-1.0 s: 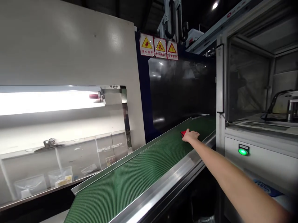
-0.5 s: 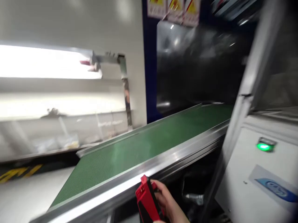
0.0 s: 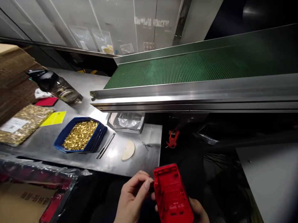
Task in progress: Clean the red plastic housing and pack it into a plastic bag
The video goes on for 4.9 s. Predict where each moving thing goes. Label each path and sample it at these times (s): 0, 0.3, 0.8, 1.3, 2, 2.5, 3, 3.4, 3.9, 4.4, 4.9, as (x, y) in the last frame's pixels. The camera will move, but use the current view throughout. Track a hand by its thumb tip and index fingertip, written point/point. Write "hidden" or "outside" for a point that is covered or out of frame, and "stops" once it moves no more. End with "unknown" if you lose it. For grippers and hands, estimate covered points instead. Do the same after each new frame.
red and black plastic housing: (172, 195) (166, 200) (165, 207) (168, 207) (147, 218) outside outside stops
left hand: (152, 179)/(153, 187) (146, 182)/(148, 189) (146, 184)/(145, 194) (150, 184)/(150, 192) (137, 199)/(160, 195) outside outside outside outside outside outside
right hand: (189, 198)/(163, 191) (184, 201)/(158, 196) (185, 219)/(162, 203) (187, 216)/(164, 198) (167, 217)/outside (159, 213)/(158, 220) (162, 215)/(160, 220) (165, 206)/(164, 207) (164, 207)/(166, 205) (165, 210)/(164, 210) (167, 217)/outside

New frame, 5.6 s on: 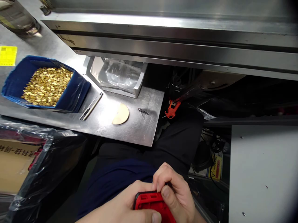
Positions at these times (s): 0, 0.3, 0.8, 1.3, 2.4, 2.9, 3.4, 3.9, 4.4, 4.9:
red and black plastic housing: (154, 207) (154, 206) (151, 207) (150, 206) (152, 203) (147, 199) (139, 201) (142, 199) (148, 196) (147, 201)
small metal nail clipper: (143, 111) (143, 111) (143, 111) (143, 111) (143, 111) (143, 111) (146, 111) (158, 129) (152, 174) (149, 186)
left hand: outside (165, 222)/(168, 216) (162, 216)/(161, 218) (159, 210)/(162, 216) (159, 203)/(163, 213) (148, 191)/(161, 178) outside/(152, 170) outside/(153, 167) (142, 220)/(157, 165) outside/(156, 166)
right hand: (164, 191)/(159, 196) (165, 189)/(159, 194) (163, 188)/(156, 195) (163, 182)/(156, 190) (171, 175)/(160, 179) (168, 143)/(164, 143) (143, 115)/(145, 113) (158, 130)/(158, 130) (155, 182)/(156, 175) (153, 191)/(151, 186)

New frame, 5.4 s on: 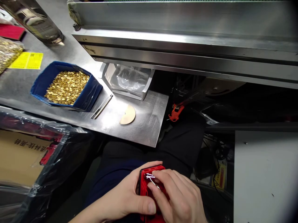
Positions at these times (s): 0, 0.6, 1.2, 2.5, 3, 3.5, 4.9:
red and black plastic housing: (151, 193) (151, 194) (152, 190) (147, 182) (148, 183) (144, 185) (152, 169)
small metal nail clipper: (151, 178) (150, 174) (147, 173) (149, 171) (166, 133) (148, 115) (148, 116)
left hand: (154, 213)/(160, 165) (153, 202)/(159, 164) (149, 198)/(161, 163) (154, 202)/(158, 156) (141, 189)/(153, 155) (143, 199)/(151, 157) (147, 153)/(154, 145)
right hand: (155, 185)/(153, 179) (156, 177)/(151, 176) (154, 179)/(150, 176) (150, 176)/(148, 175) (166, 136)/(169, 130) (146, 118)/(149, 117) (153, 190)/(150, 190)

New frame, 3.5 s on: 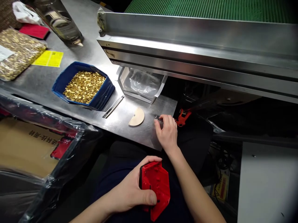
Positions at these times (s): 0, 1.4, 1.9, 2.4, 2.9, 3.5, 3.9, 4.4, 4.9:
red and black plastic housing: (155, 188) (161, 173) (161, 175) (161, 178) (159, 177) (158, 173) (158, 175) (163, 167) (162, 172)
left hand: (157, 202)/(160, 160) (157, 156)/(162, 149) (163, 166)/(170, 167) (163, 172)/(169, 163) (161, 169)/(165, 161) (156, 159)/(164, 150) (154, 149)/(165, 149) (168, 197)/(159, 145) (140, 146)/(149, 138)
right hand: (156, 122)/(158, 120) (162, 193)/(157, 193) (159, 183)/(155, 186) (162, 176)/(155, 175) (176, 165)/(163, 178) (160, 178)/(155, 185) (160, 173)/(156, 185) (176, 160)/(167, 162) (171, 156)/(162, 158)

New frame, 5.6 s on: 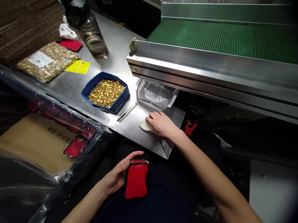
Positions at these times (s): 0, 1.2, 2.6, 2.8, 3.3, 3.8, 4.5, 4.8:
red and black plastic housing: (136, 180) (142, 169) stops
beige half-round sponge: (147, 126) (147, 172) (149, 169) (150, 166) (150, 164) (147, 169) (146, 170) (149, 171)
left hand: (131, 161)/(143, 153) (143, 148)/(149, 153) (144, 146)/(150, 152) stops
right hand: (150, 129)/(147, 122) (150, 174)/(150, 175) (151, 172)/(151, 173) (152, 171)/(153, 172) (152, 169)/(153, 170) (150, 172)/(151, 173) (148, 172)/(150, 174) (150, 174)/(152, 176)

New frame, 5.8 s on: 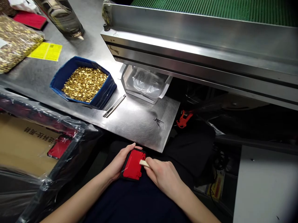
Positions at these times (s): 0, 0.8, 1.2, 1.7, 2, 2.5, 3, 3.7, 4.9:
red and black plastic housing: (133, 165) (133, 165) (131, 164) (130, 165) (130, 166) (130, 172) (135, 173) (130, 176) (151, 164)
beige half-round sponge: (144, 163) (142, 166) (152, 151) (141, 127) stops
orange air blow gun: (183, 120) (183, 120) (183, 120) (183, 120) (180, 123) (183, 163) (170, 188) (192, 145) (191, 119)
left hand: (136, 143)/(141, 149) (136, 143)/(142, 149) (133, 142)/(141, 149) (129, 143)/(138, 147) (129, 143)/(140, 148) (127, 153)/(136, 149) (139, 188)/(142, 154) (128, 175)/(135, 153) (143, 154)/(149, 143)
right hand: (146, 168)/(147, 169) (143, 169)/(145, 169) (151, 149)/(153, 153) (178, 122)/(175, 121) (178, 123)/(178, 116) (192, 162)/(184, 157) (184, 185)/(189, 189) (188, 143)/(185, 137) (157, 169)/(149, 155)

